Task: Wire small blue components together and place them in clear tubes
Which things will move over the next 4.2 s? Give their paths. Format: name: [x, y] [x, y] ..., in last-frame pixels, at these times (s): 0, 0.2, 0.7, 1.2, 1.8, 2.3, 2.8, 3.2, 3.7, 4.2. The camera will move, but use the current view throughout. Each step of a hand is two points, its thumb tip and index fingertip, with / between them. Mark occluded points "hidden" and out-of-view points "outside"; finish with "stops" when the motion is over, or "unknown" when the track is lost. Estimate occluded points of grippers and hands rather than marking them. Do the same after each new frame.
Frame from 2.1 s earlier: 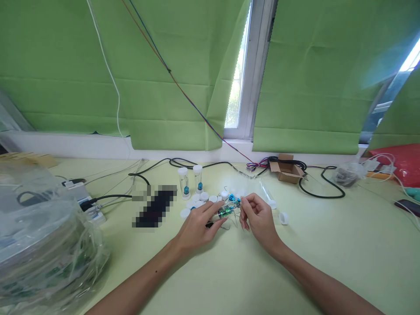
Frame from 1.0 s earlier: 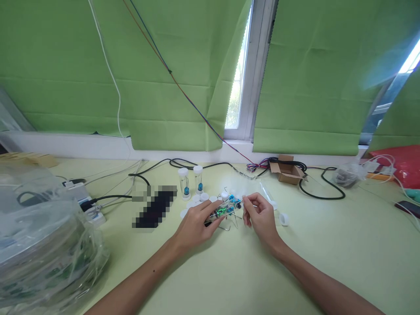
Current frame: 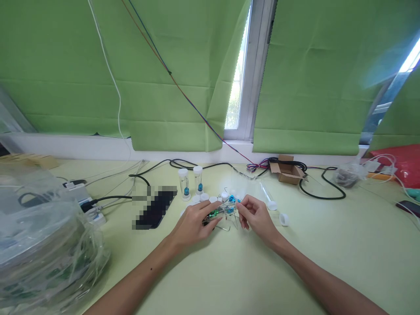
clear plastic tube: [217, 213] [218, 214] [219, 217] [221, 222] [223, 225] [225, 231] [220, 226] [212, 206] [221, 212] [224, 217]
green component with wire: [214, 214] [212, 214] [210, 219] [210, 224] [212, 226] [215, 231] [212, 227] [207, 210] [220, 215] [223, 214]
left hand: [219, 217]/[222, 204] [218, 218]/[222, 206] [217, 221]/[223, 210] [217, 226]/[226, 213] [219, 230]/[227, 217] [220, 236]/[230, 223] [222, 230]/[228, 216] [217, 206]/[214, 198] [226, 216]/[222, 214] [226, 216]/[225, 212]
right hand: [236, 202]/[243, 211] [235, 205]/[242, 214] [234, 213]/[240, 219] [236, 220]/[242, 223] [237, 226]/[244, 228] [238, 235]/[246, 234] [235, 226]/[245, 227] [235, 206]/[238, 214] [228, 219]/[225, 213] [224, 231]/[222, 211]

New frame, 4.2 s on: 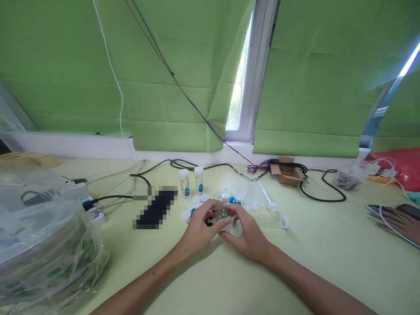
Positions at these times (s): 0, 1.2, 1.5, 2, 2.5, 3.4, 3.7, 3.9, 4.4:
clear plastic tube: [224, 218] [226, 220] [226, 220] [228, 218] [231, 220] [228, 224] stops
green component with wire: [224, 215] [228, 224] [228, 224] [230, 222] [232, 222] [232, 227] stops
white tube cap: hidden hidden hidden [199, 201] [208, 200] [207, 207] [206, 208] stops
left hand: [227, 217]/[226, 213] [205, 209]/[206, 201] [202, 208]/[206, 203] [202, 201]/[206, 196] [206, 196]/[214, 193] [216, 203]/[214, 211] [214, 203]/[213, 212] [212, 204]/[211, 214] [210, 207]/[211, 215]
right hand: [224, 231]/[223, 212] [225, 231]/[225, 221] [225, 231]/[223, 222] [225, 227]/[223, 215] [226, 226]/[222, 213] [226, 233]/[221, 221] [227, 233]/[220, 221] [227, 235]/[219, 222] [227, 237]/[219, 226]

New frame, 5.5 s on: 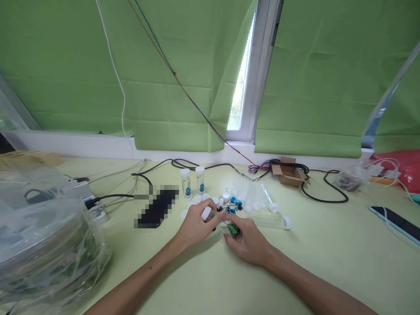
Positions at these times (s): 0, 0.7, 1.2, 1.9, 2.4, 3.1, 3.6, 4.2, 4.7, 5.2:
white tube cap: [206, 213] [207, 213] [208, 214] [209, 215] [209, 216] [209, 216] [209, 212] [212, 205] [212, 206] [212, 203]
left hand: [223, 211]/[215, 216] [223, 211]/[213, 219] [222, 212]/[213, 219] [222, 213]/[213, 220] [221, 213]/[213, 221] [220, 213]/[213, 221] [226, 214]/[219, 210] [226, 211]/[223, 206] [224, 211]/[223, 204] [223, 211]/[220, 195]
right hand: [231, 237]/[221, 226] [231, 238]/[221, 228] [232, 238]/[219, 226] [232, 240]/[220, 229] [232, 240]/[220, 228] [233, 240]/[220, 230] [230, 234]/[222, 226] [223, 234]/[221, 230] [220, 233]/[221, 231] [224, 221]/[221, 232]

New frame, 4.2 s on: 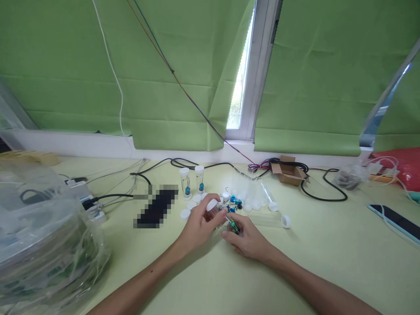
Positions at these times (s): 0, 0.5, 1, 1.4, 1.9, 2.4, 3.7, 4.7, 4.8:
clear plastic tube: [231, 224] [229, 225] [226, 227] [225, 231] [228, 232] [229, 224] [233, 211] [232, 215] [231, 217]
green component with wire: [234, 227] [232, 228] [228, 228] [225, 227] [230, 230] hidden hidden hidden hidden
white tube cap: [211, 205] [211, 205] [212, 202] [217, 200] [214, 204] [213, 213] hidden [205, 211] [204, 210]
left hand: [226, 210]/[223, 205] [224, 211]/[222, 203] [223, 210]/[219, 195] [223, 213]/[219, 194] [220, 204]/[218, 203] [221, 206]/[213, 221] [212, 223]/[219, 229] [218, 206]/[221, 210] [219, 204]/[220, 209]
right hand: [223, 233]/[221, 229] [219, 233]/[220, 231] [224, 220]/[221, 231] [219, 228]/[218, 230] [221, 232]/[223, 230] [232, 234]/[227, 231] [238, 215]/[237, 217] [237, 219]/[234, 218] [235, 222]/[231, 219]

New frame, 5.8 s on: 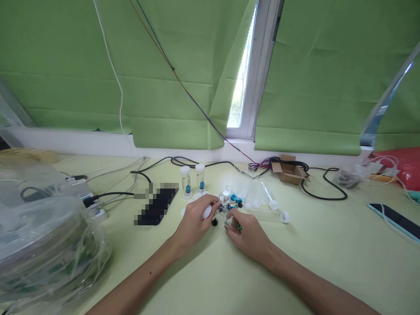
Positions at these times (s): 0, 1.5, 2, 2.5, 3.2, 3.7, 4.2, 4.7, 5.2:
clear plastic tube: [233, 224] [230, 228] [229, 230] [227, 219] [228, 183] [212, 177] stops
green component with wire: [238, 227] hidden hidden hidden [228, 190] [212, 184] stops
white tube cap: [207, 212] [215, 222] [216, 223] [218, 216] [228, 168] [212, 165] stops
left hand: [219, 205]/[221, 207] [224, 215]/[221, 224] [221, 217]/[220, 227] [229, 217]/[224, 202] [237, 244]/[235, 250] [234, 244]/[227, 253] [235, 247]/[231, 254] [241, 245]/[229, 254] [239, 242]/[228, 254]
right hand: [230, 227]/[227, 223] [233, 234]/[226, 231] [232, 235]/[226, 232] [230, 223]/[227, 223] [222, 180]/[228, 182] [208, 175]/[213, 172] [212, 180]/[215, 168] [226, 196]/[224, 200] [229, 208]/[229, 210]

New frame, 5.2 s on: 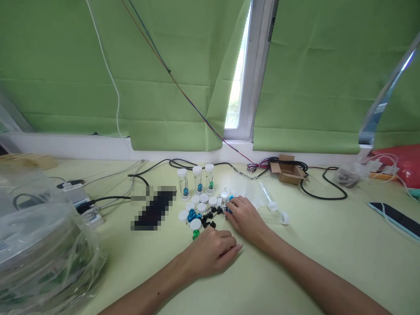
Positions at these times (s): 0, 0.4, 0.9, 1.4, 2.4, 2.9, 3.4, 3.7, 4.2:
left hand: [237, 245]/[226, 258] [235, 244]/[225, 257] [233, 240]/[222, 253] [231, 237]/[222, 250] [216, 214]/[223, 209] [218, 213]/[220, 221] [218, 214]/[222, 221] [216, 210]/[219, 214] [210, 205]/[211, 212]
right hand: [227, 211]/[227, 212] [231, 212]/[227, 213] [233, 211]/[226, 212] [234, 215]/[221, 206] [228, 209]/[220, 204] [225, 213]/[216, 208] [227, 211]/[220, 205] [227, 210]/[221, 202] [231, 205]/[226, 197]

